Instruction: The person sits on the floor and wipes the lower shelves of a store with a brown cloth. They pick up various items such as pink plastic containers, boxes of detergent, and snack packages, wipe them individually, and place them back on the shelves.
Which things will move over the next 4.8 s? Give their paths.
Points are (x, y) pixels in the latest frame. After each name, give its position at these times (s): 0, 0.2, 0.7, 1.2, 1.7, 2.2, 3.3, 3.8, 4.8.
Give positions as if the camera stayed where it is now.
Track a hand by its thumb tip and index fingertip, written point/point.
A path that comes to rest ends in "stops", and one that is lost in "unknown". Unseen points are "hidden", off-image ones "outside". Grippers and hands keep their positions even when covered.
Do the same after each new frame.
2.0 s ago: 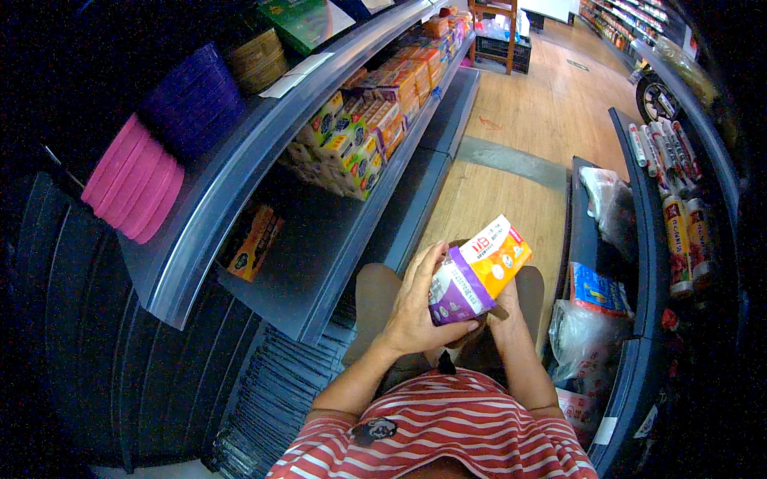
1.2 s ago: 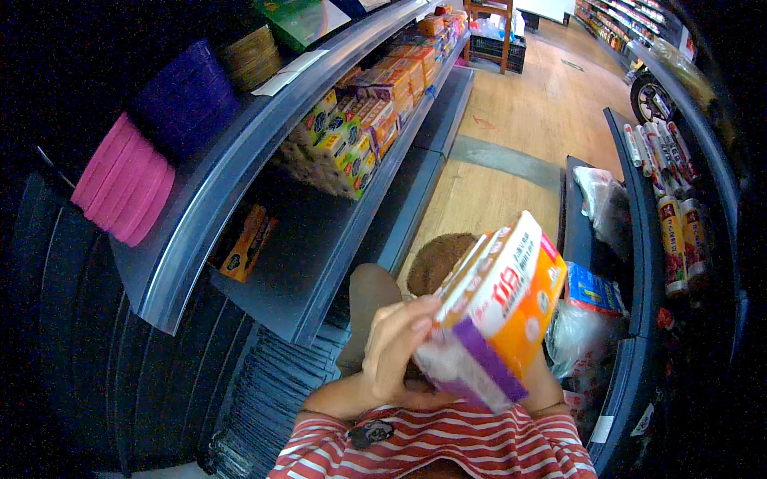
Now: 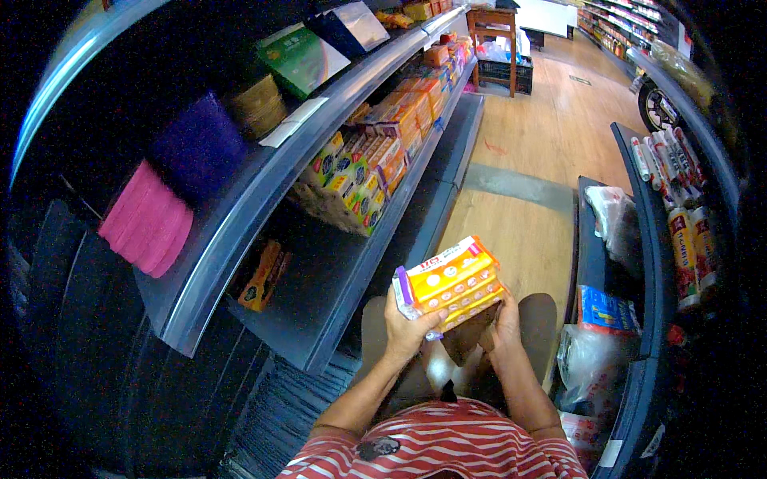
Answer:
orange and purple soap multipack: (449, 285) (451, 246) (392, 110) (372, 95) (372, 103) (381, 98) (390, 105) stops
brown cloth: (470, 332) (478, 302) (501, 263) (497, 261) (491, 263) (485, 261) (469, 264) (430, 194) (360, 324)
left hand: (444, 308)/(420, 277) (442, 266)/(419, 239) (390, 124)/(373, 118) (370, 106)/(358, 107) (364, 113)/(354, 112) (381, 110)/(363, 114) (433, 313)/(429, 297) (440, 312)/(438, 299) (479, 317)/(476, 306)
right hand: (498, 282)/(480, 275) (508, 274)/(496, 268) (520, 240)/(509, 239) (516, 231)/(508, 232) (507, 231)/(500, 233) (499, 231)/(495, 229) (476, 253)/(470, 248) (423, 183)/(423, 180) (346, 312)/(347, 308)

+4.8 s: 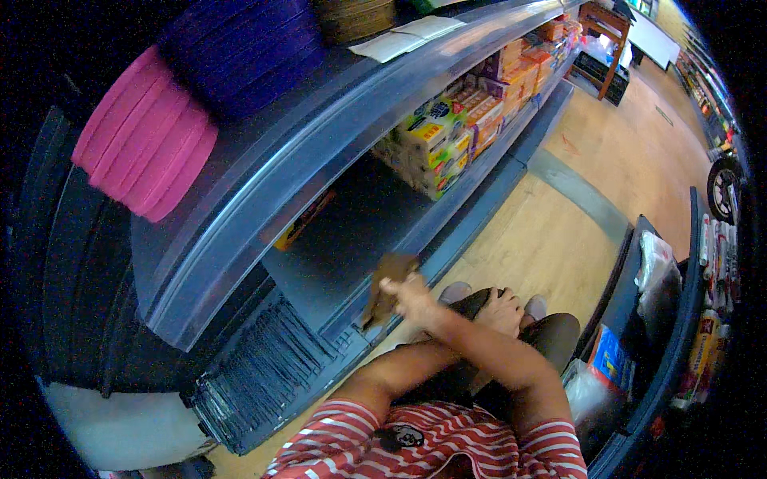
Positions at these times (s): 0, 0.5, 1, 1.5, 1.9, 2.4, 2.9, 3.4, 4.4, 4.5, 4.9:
brown cloth: (387, 285) (428, 242) (347, 328) (318, 289) (354, 257) (359, 245) (368, 188) (379, 204) (349, 218) (351, 213) (329, 235)
left hand: (514, 326)/(515, 312) (512, 322)/(510, 305) (502, 310)/(496, 298) (495, 306)/(489, 295) (492, 301)/(492, 290) (362, 251)/(347, 233) (383, 192)/(369, 174) (389, 221)/(389, 196) (369, 211)/(363, 190) (373, 200)/(367, 176) (358, 225)/(354, 201)
right hand: (383, 277)/(384, 272) (409, 250)/(410, 240) (329, 342)/(329, 329) (322, 271)/(313, 265) (505, 248)/(521, 232) (538, 304)/(550, 302) (545, 306)/(556, 306) (545, 303)/(553, 305) (540, 301)/(551, 301) stops

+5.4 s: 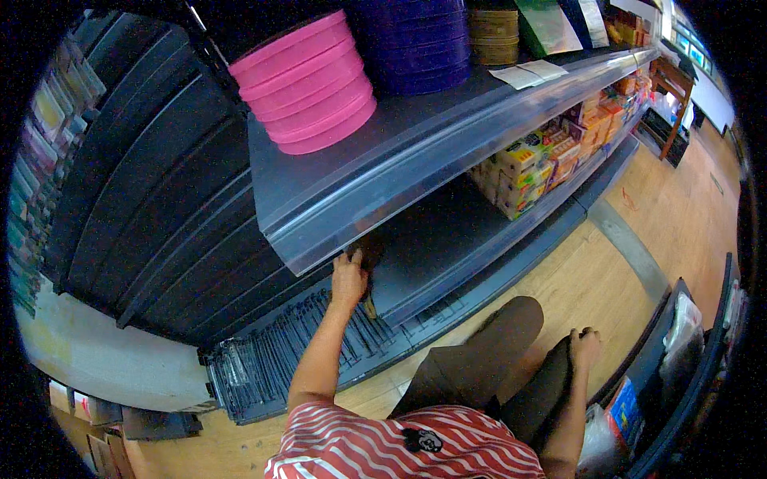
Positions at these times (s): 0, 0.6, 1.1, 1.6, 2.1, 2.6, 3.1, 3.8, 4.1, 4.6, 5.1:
brown cloth: (364, 257) (355, 267) (347, 274) (415, 242) (425, 229) (435, 217) (444, 206) (372, 285) (356, 269) (345, 241) (392, 262)
orange cardboard display box: (404, 204) (404, 204) (404, 204) (404, 204) (404, 204) (404, 204) (404, 204) (404, 204) (404, 204) (394, 194) (420, 213)
left hand: (363, 271)/(360, 249) (331, 242)/(325, 229) (350, 270)/(350, 257) (432, 243)/(430, 225) (440, 172)/(432, 167) (432, 161)/(423, 154) (453, 211)/(448, 196) (370, 288)/(375, 274) (357, 271)/(360, 255) (354, 222)/(349, 207) (391, 257)/(383, 237)
right hand: (576, 331)/(585, 333) (589, 340)/(598, 342) (585, 336)/(592, 338) (585, 335)/(591, 340) (584, 345)/(591, 346) (592, 350)/(597, 352) stops

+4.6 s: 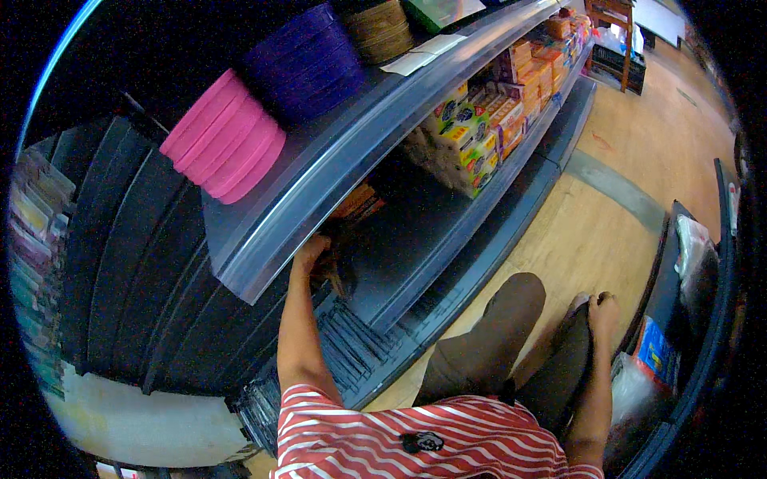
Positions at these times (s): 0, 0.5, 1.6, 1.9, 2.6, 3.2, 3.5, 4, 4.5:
brown cloth: (328, 261) (376, 270) (363, 303) (324, 278) (333, 281) (339, 282) (344, 323) (434, 285) (328, 354)
orange cardboard display box: (355, 206) (378, 217) (415, 217) stops
left hand: (329, 242)/(322, 229) (367, 265)/(357, 249) (350, 297)/(357, 272) (316, 270)/(311, 261) (314, 227)/(309, 219) (335, 301)/(335, 287) (329, 332)/(338, 324) (426, 300)/(444, 283) (357, 350)/(360, 345)

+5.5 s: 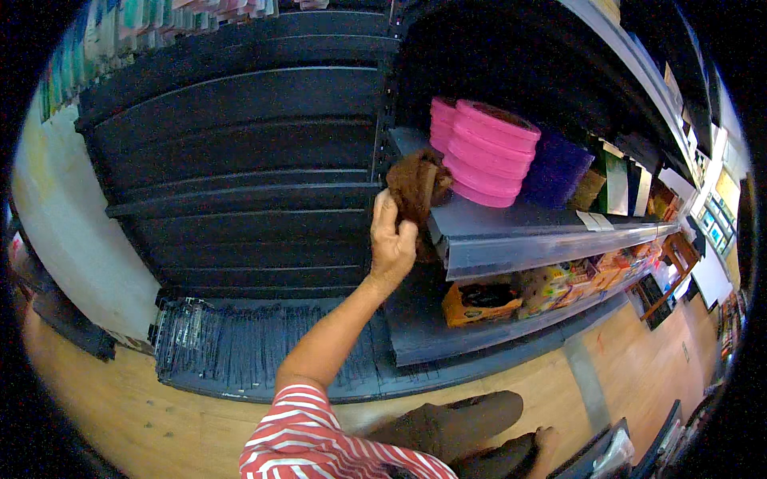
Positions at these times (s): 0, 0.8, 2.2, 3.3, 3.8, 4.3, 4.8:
brown cloth: (418, 189) (395, 214) (545, 301) hidden hidden hidden hidden
left hand: (405, 216)/(405, 187) (389, 214)/(392, 192) (520, 303)/(542, 292) unknown
right hand: (539, 429)/(545, 433) (533, 428)/(537, 431) (541, 455)/(539, 457) unknown

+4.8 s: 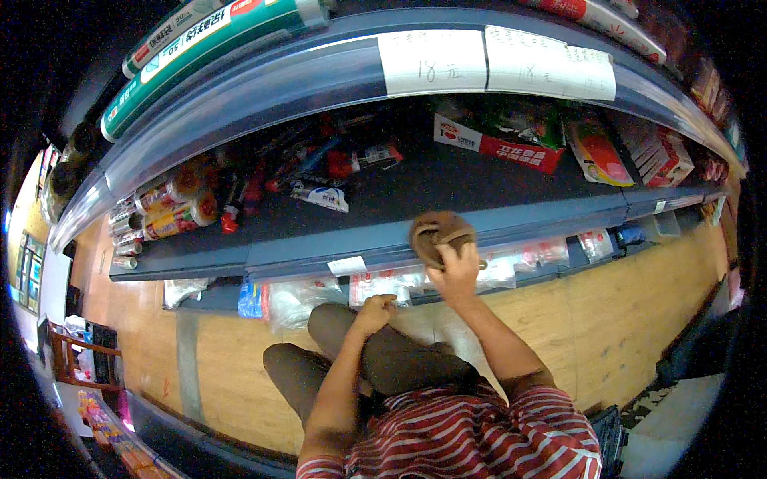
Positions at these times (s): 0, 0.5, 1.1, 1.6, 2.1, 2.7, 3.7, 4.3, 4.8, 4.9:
brown cloth: (440, 237) (553, 209) (417, 216) (496, 200) (500, 198) (400, 259) (354, 293) (429, 244) (398, 254) (421, 241)
small white and blue packet: (320, 195) (320, 195) (320, 195) (327, 202) (328, 222) (350, 263) (338, 255) (363, 304) (367, 323) (354, 319)
left hand: (390, 308)/(395, 299) (394, 306)/(398, 298) (393, 311)/(402, 302) (306, 209)/(309, 182) (309, 243)/(302, 220) (343, 284)/(360, 269) (341, 307)/(348, 287) (370, 335)/(349, 291) (368, 349)/(363, 307) (355, 346)/(359, 306)
right hand: (433, 263)/(443, 242) (539, 210)/(553, 203) (410, 231)/(419, 220) (489, 210)/(501, 201) (492, 209)/(506, 208) (393, 291)/(398, 260) (357, 323)/(363, 299) (431, 255)/(424, 235) (403, 279)/(407, 259) (415, 259)/(419, 243)

